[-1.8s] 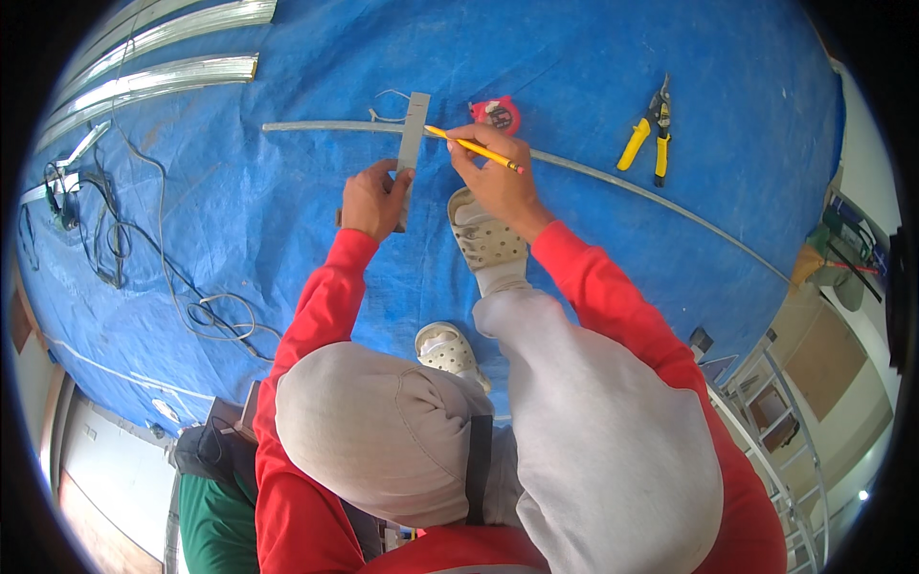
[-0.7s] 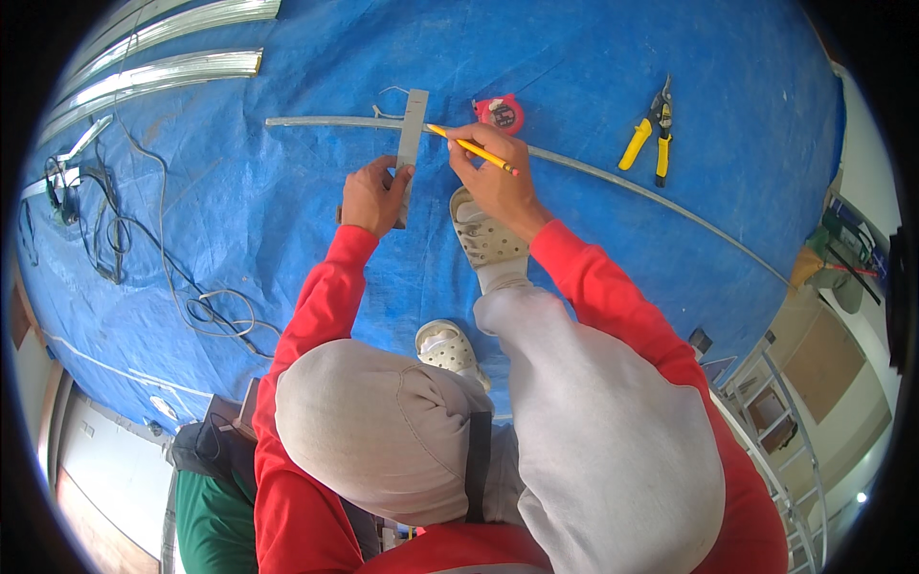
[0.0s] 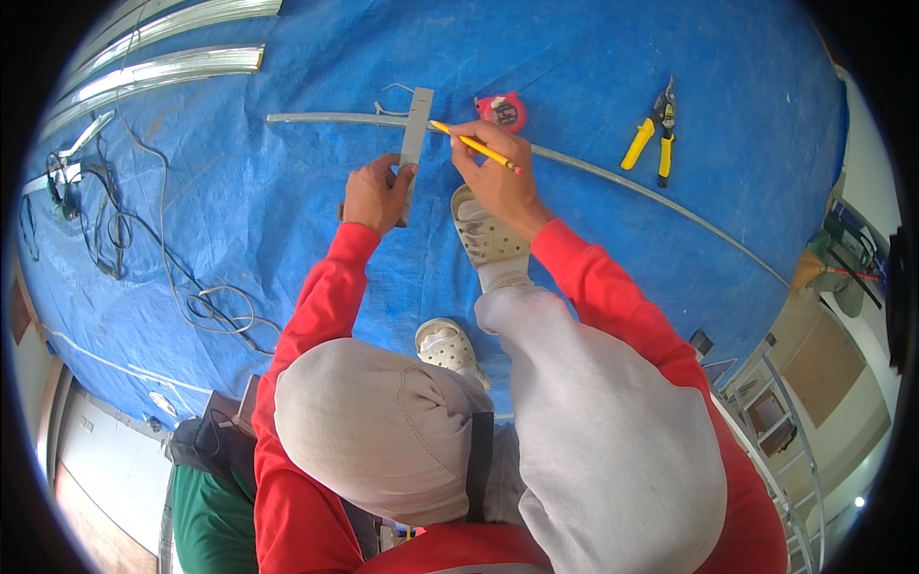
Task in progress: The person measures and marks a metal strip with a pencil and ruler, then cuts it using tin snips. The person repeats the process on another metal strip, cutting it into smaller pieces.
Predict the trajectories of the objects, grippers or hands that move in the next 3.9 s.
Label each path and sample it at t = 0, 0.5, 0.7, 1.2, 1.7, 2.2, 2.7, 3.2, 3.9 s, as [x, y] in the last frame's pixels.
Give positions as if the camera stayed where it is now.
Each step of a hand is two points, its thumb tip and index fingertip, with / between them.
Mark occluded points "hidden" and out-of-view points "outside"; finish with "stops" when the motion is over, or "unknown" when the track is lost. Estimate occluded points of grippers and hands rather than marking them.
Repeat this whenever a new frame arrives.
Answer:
metal try square ruler: [412, 145] [413, 146] [412, 145] [411, 146] [410, 147] [410, 147] [409, 149] [315, 214] [313, 223]
yellow pencil: [475, 145] [470, 148] [466, 151] [460, 153] [458, 155] [450, 194] [478, 159] [554, 163] [534, 184]
long galvanized metal strip: [556, 155] [556, 155] [556, 155] [556, 155] [556, 155] [556, 155] [556, 155] [561, 160] [559, 176]
left hand: [416, 164]/[404, 166] [416, 164]/[404, 167] [417, 164]/[404, 167] [418, 165]/[406, 168] [417, 163]/[406, 169] [417, 163]/[405, 168] [413, 168]/[402, 169] [330, 225]/[326, 229] [329, 229]/[300, 217]
right hand: [455, 143]/[454, 133] [453, 144]/[452, 134] [450, 144]/[450, 134] [447, 146]/[448, 136] [446, 147]/[447, 137] [437, 182]/[440, 177] [491, 130]/[480, 106] [538, 165]/[546, 153] [535, 182]/[537, 169]

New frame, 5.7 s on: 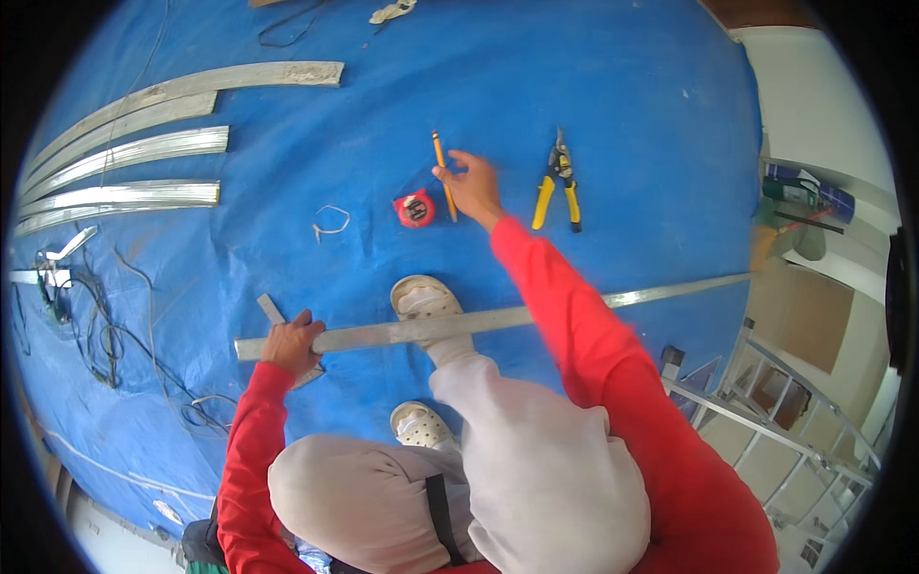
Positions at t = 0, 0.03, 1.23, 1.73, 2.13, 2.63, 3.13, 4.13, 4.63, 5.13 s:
long galvanized metal strip: [510, 317] [513, 318] [482, 255] [597, 292] [578, 322] [582, 360] [631, 391] [645, 326] [620, 331] [612, 332]
yellow-handled tin snips: [559, 178] [559, 178] [683, 114] [540, 486] [489, 402] [481, 451] [545, 478] [515, 428] [503, 420] [519, 431]
left hand: [315, 354]/[320, 332] [316, 356]/[322, 333] [338, 257]/[312, 248] [373, 248]/[333, 233] [356, 282]/[318, 273] [341, 338]/[307, 331] [405, 388]/[374, 373] [427, 316]/[402, 314] [427, 332]/[398, 330] [419, 335]/[396, 330]
right hand: [451, 161]/[466, 152] [460, 162]/[481, 150] [648, 369]/[582, 163] outside/[462, 480] [454, 465]/[446, 418] [472, 513]/[474, 442] [534, 539]/[516, 478] [507, 482]/[511, 430] [497, 478]/[498, 428] [511, 487]/[506, 441]

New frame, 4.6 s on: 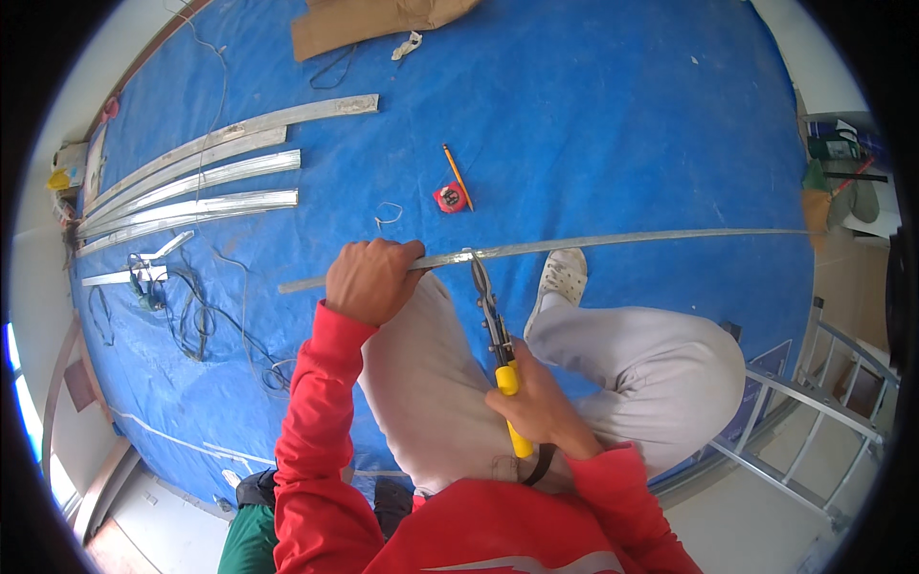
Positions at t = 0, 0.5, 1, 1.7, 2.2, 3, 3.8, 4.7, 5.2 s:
left hand: [428, 264]/[409, 265] [424, 267]/[408, 265] [421, 265]/[409, 267] [416, 262]/[408, 260] [422, 266]/[410, 264] [425, 268]/[410, 268] [424, 288]/[415, 268] [534, 457]/[496, 369] [534, 453]/[517, 396]
right hand: [489, 394]/[496, 354] [496, 399]/[502, 365] [492, 395]/[497, 368] [478, 398]/[481, 357] [477, 395]/[486, 360] [477, 396]/[483, 366] stops

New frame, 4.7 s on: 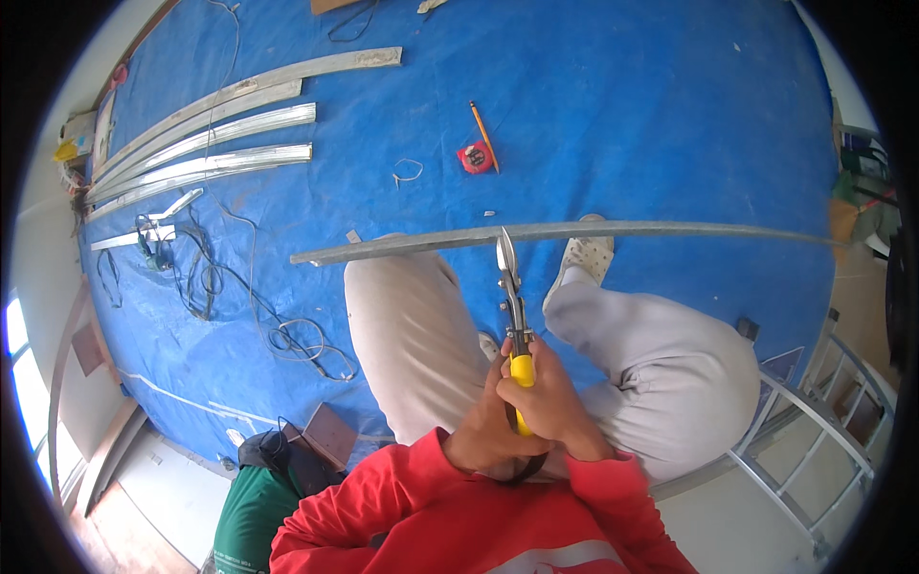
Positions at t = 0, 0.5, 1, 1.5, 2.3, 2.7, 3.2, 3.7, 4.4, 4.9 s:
long galvanized metal strip: [582, 228] [582, 228] [582, 228] [582, 228] [582, 228] [582, 228] [582, 228] [590, 229] [603, 204] [607, 172]
yellow-handled tin snips: [518, 333] [513, 331] [509, 330] [509, 331] [509, 332] [509, 334] [510, 329] [514, 345] [545, 353] [516, 320]
left hand: [547, 444]/[513, 345] [546, 439]/[534, 376] [543, 439]/[532, 373] [547, 431]/[528, 371] [548, 409]/[518, 359] [544, 406]/[520, 369] [456, 349]/[431, 283] [436, 243]/[432, 239] [444, 210]/[427, 206] [438, 166]/[425, 166]
right hand: [495, 375]/[502, 351] [491, 376]/[499, 349] [487, 375]/[499, 348] [486, 376]/[497, 355] [489, 372]/[499, 351] [488, 371]/[498, 355] [491, 374]/[502, 351] [494, 400]/[499, 358] [510, 431]/[519, 380] [490, 389]/[504, 344]

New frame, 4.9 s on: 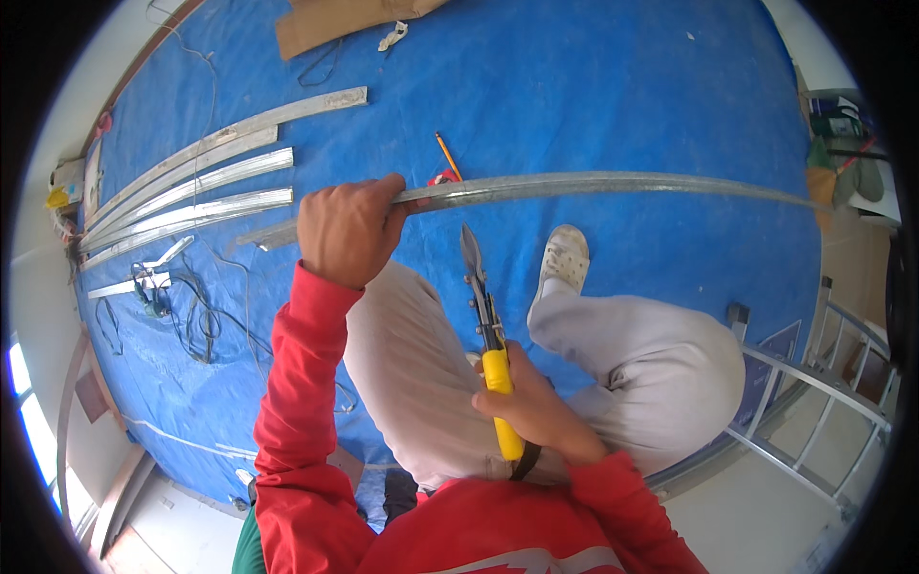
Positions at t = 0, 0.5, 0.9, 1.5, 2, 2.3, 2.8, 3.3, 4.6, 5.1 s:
long galvanized metal strip: [560, 184] [555, 195] [554, 200] [556, 205] [562, 170] [566, 166] [566, 151] [531, 138] [495, 226] [495, 234]
yellow-handled tin snips: [491, 334] [490, 326] [486, 330] [488, 330] [521, 355] [520, 333] [544, 321] [513, 317] [551, 161] [548, 169]
left hand: [400, 201]/[389, 202] [401, 215]/[392, 216] [403, 222]/[391, 221] [421, 243]/[404, 223] [393, 201]/[422, 157] [395, 197]/[416, 160] [384, 172]/[396, 151] [318, 161]/[344, 143] [313, 270]/[330, 253] [337, 288]/[334, 273]
right hand: [472, 400]/[484, 358] [472, 391]/[482, 357] [468, 391]/[479, 356] [470, 386]/[474, 364] [525, 409]/[494, 391] [524, 390]/[501, 372] [571, 383]/[543, 374] [541, 400]/[532, 375] [671, 172]/[535, 72] [652, 193]/[546, 92]

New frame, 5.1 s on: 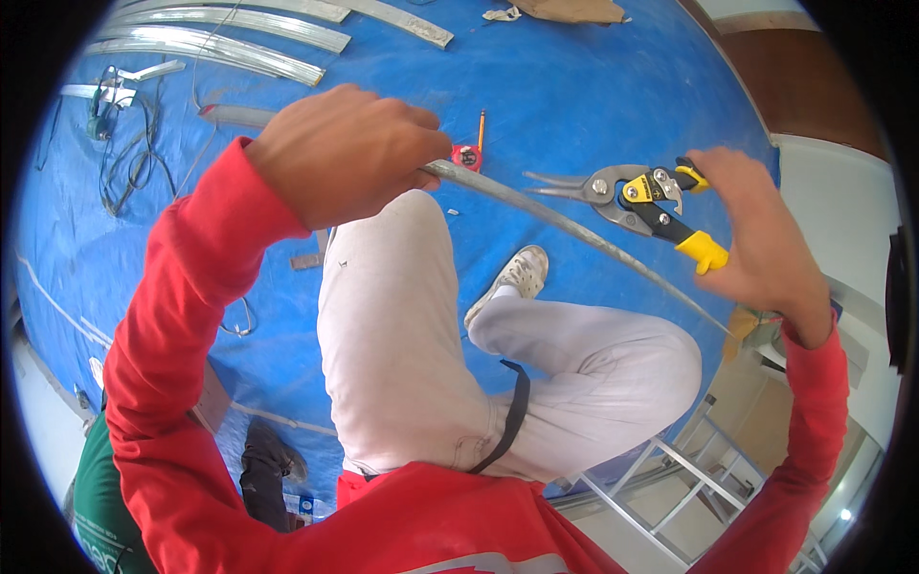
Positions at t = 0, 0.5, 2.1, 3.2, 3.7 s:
long galvanized metal strip: [563, 222] [554, 216] [596, 225] stops
yellow-handled tin snips: [658, 204] [620, 252] [495, 346] [476, 311] [471, 325]
left hand: [420, 179]/[422, 161] [406, 163]/[425, 146] [476, 187]/[467, 152] [486, 188]/[464, 157] [476, 184]/[470, 163]
right hand: [711, 258]/[699, 164] [633, 323]/[641, 235] [474, 407]/[466, 377] [448, 360]/[449, 341] [442, 375]/[452, 329]

